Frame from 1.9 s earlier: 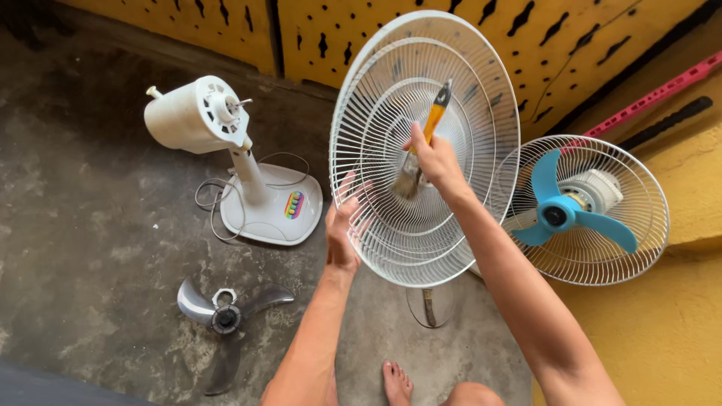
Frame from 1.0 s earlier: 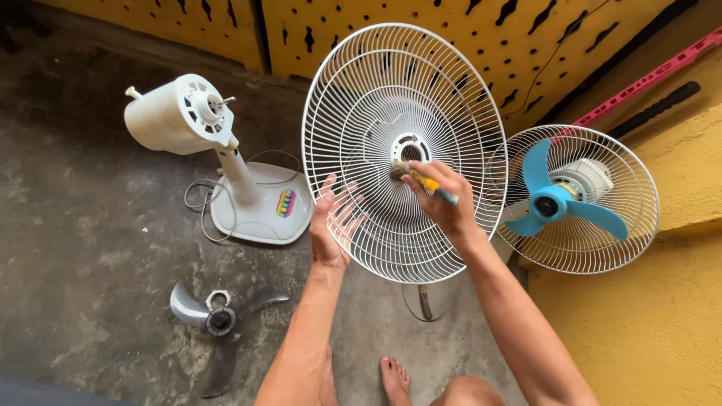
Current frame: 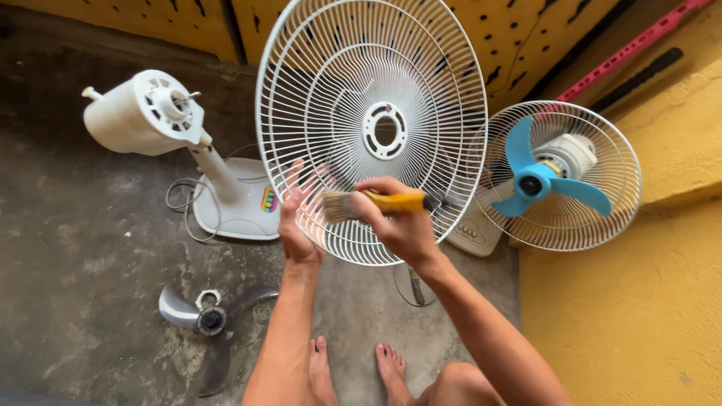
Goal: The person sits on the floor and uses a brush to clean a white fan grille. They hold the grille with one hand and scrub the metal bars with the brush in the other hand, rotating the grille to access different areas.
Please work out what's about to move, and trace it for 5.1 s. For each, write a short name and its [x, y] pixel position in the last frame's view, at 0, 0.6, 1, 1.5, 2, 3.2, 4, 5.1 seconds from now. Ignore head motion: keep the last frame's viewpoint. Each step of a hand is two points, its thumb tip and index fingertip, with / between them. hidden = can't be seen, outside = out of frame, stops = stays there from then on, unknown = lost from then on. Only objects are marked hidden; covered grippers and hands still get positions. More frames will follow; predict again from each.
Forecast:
white wire fan grille: [377, 127] [390, 127] [384, 127] [372, 126] [371, 142] [367, 142] [387, 181] [374, 148]
yellow-handled paintbrush: [381, 203] [374, 203] [392, 208] [429, 192] [466, 177] [400, 246] [406, 168] [399, 127]
left hand: [294, 195]/[299, 160] [311, 196]/[308, 161] [310, 192]/[305, 158] [304, 197]/[297, 163] [285, 194]/[294, 171] [282, 191]/[290, 169] [275, 182]/[304, 178] [309, 196]/[307, 180]
right hand: [362, 205]/[361, 192] [355, 213]/[353, 215] [392, 221]/[397, 224] [432, 209]/[435, 209] [444, 180]/[439, 169] [390, 247]/[372, 228] [384, 188]/[384, 191] [373, 131]/[375, 129]

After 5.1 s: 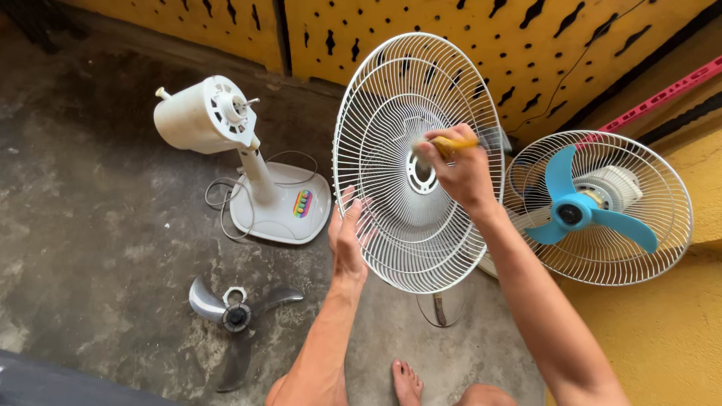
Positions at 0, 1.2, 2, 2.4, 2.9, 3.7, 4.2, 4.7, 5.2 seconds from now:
white wire fan grille: [419, 164] [418, 144] [422, 150] [428, 147] [403, 151] [408, 159] [454, 178] [434, 180] [407, 173]
yellow-handled paintbrush: [444, 145] [458, 217] [436, 252] [521, 195] [444, 257] [479, 202] [498, 175] [560, 190] [539, 247]
left hand: [354, 203]/[351, 188] [331, 199]/[344, 183] [344, 200]/[351, 184] [333, 201]/[351, 185] [329, 199]/[334, 185] [376, 202]/[360, 182] [448, 232]/[409, 195] [311, 213]/[345, 217] [319, 196]/[344, 161]
right hand: [419, 148]/[421, 146] [444, 217]/[439, 196] [417, 245]/[415, 232] [496, 197]/[497, 192] [421, 269]/[417, 258] [442, 203]/[433, 198] [451, 171]/[450, 165] [536, 175]/[526, 163] [522, 229]/[504, 227]

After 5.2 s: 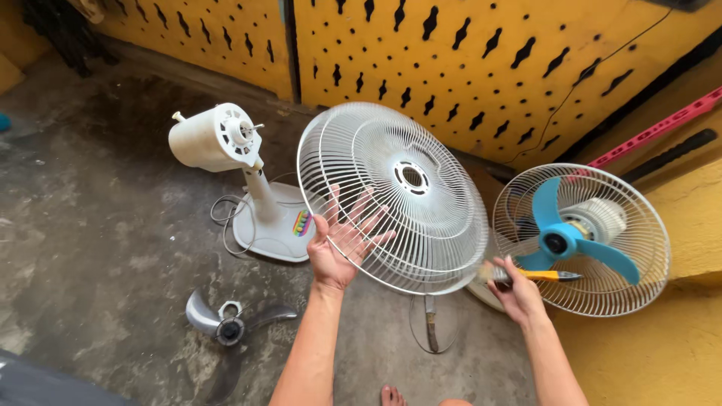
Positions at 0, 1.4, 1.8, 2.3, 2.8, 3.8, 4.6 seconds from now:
white wire fan grille: [395, 196] [402, 216] [405, 220] [403, 219] [407, 218] [402, 215] [392, 206]
yellow-handled paintbrush: [530, 274] [454, 227] [457, 226] [443, 222] [462, 214] [446, 219] [465, 218]
left hand: [311, 215]/[336, 183] [331, 210]/[367, 197] [337, 210]/[372, 200] [334, 210]/[367, 198] [339, 212]/[372, 199] [334, 214]/[368, 201] [316, 214]/[350, 196]
right hand: [513, 255]/[496, 254] [435, 226]/[436, 220] [436, 219]/[442, 211] [432, 215]/[436, 203] [442, 209]/[448, 201] [436, 213]/[439, 203] [446, 215]/[451, 207]

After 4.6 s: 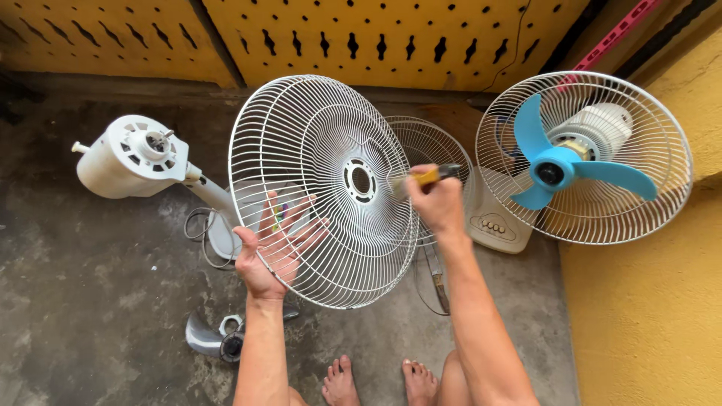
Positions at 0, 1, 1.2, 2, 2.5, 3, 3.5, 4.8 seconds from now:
white wire fan grille: [327, 191] [324, 187] [320, 191] [303, 196] [318, 214] [313, 214] [305, 208] [307, 184]
yellow-handled paintbrush: [423, 178] [400, 152] [400, 154] [328, 131] [308, 148] [333, 133] [284, 113] [376, 118]
left hand: [233, 227]/[276, 192] [232, 227]/[275, 189] [229, 227]/[271, 187] [243, 215]/[278, 182] [263, 210]/[302, 186] [258, 215]/[295, 188] [269, 229]/[306, 195] [235, 236]/[271, 189]
right hand: [400, 181]/[405, 170] [385, 153]/[389, 140] [381, 160]/[382, 145] [303, 151]/[303, 135] [290, 163]/[295, 150] [305, 145]/[308, 131] [260, 122]/[265, 112] [349, 111]/[354, 105]

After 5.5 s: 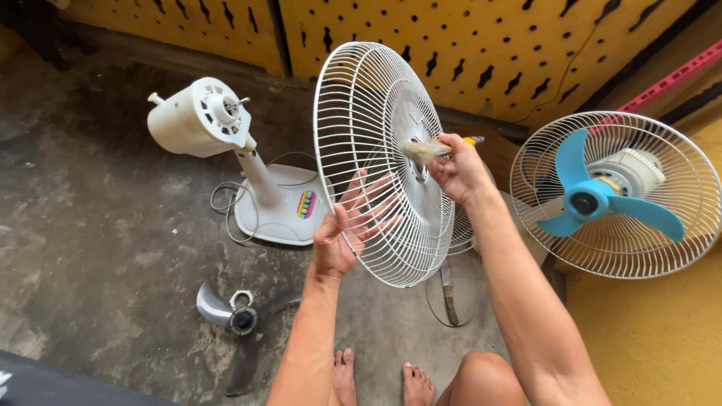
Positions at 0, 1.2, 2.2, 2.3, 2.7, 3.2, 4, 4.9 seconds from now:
white wire fan grille: [386, 165] [387, 185] [378, 168] [376, 159] [388, 155] [391, 158] [398, 157] [402, 165]
yellow-handled paintbrush: [440, 148] [432, 171] [418, 111] [430, 115] [454, 114] [485, 97] [456, 137] [474, 111]
left hand: [333, 204]/[364, 170] [365, 232]/[372, 201] [363, 221]/[360, 172] [353, 219]/[350, 168] [345, 222]/[342, 166] [346, 228]/[343, 171] [350, 230]/[350, 174] [353, 228]/[353, 171]
right hand: [444, 134]/[438, 145] [418, 175]/[417, 174] [408, 115]/[406, 106] [416, 117]/[414, 111] [438, 116]/[438, 104] [453, 93]/[452, 84] [439, 132]/[442, 115] [460, 110]/[458, 102]

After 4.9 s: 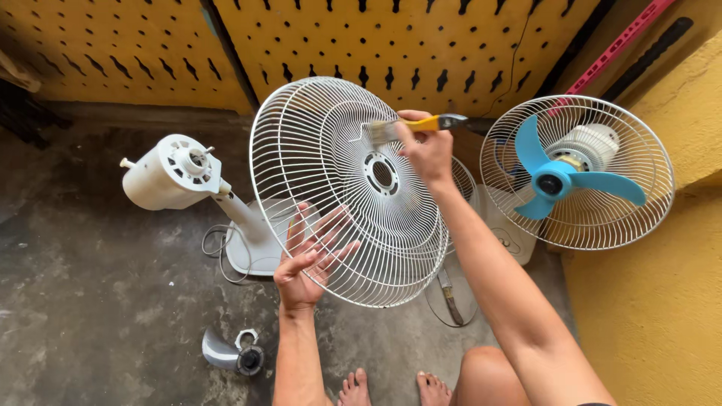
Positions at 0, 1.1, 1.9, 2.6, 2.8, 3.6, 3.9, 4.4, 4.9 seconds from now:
white wire fan grille: [352, 191] [350, 195] [325, 230] [337, 232] [339, 221] [369, 195] [366, 212] [356, 211] [359, 217]
yellow-handled paintbrush: [415, 126] [389, 183] [373, 162] [391, 187] [373, 195] [395, 190] [426, 181] [416, 209] [439, 173]
left hand: [313, 260]/[307, 204] [317, 226]/[338, 216] [299, 220]/[325, 209] [291, 217]/[323, 202] [294, 214]/[324, 198] [278, 228]/[314, 202] [277, 242]/[309, 216] [267, 246]/[300, 219] [272, 247]/[305, 221]
right hand: [402, 128]/[399, 120] [374, 181]/[371, 189] [353, 164]/[351, 159] [364, 186]/[367, 180] [367, 194]/[365, 188] [397, 189]/[395, 175] [405, 195]/[406, 182] [403, 215]/[402, 200] [419, 182]/[418, 177]

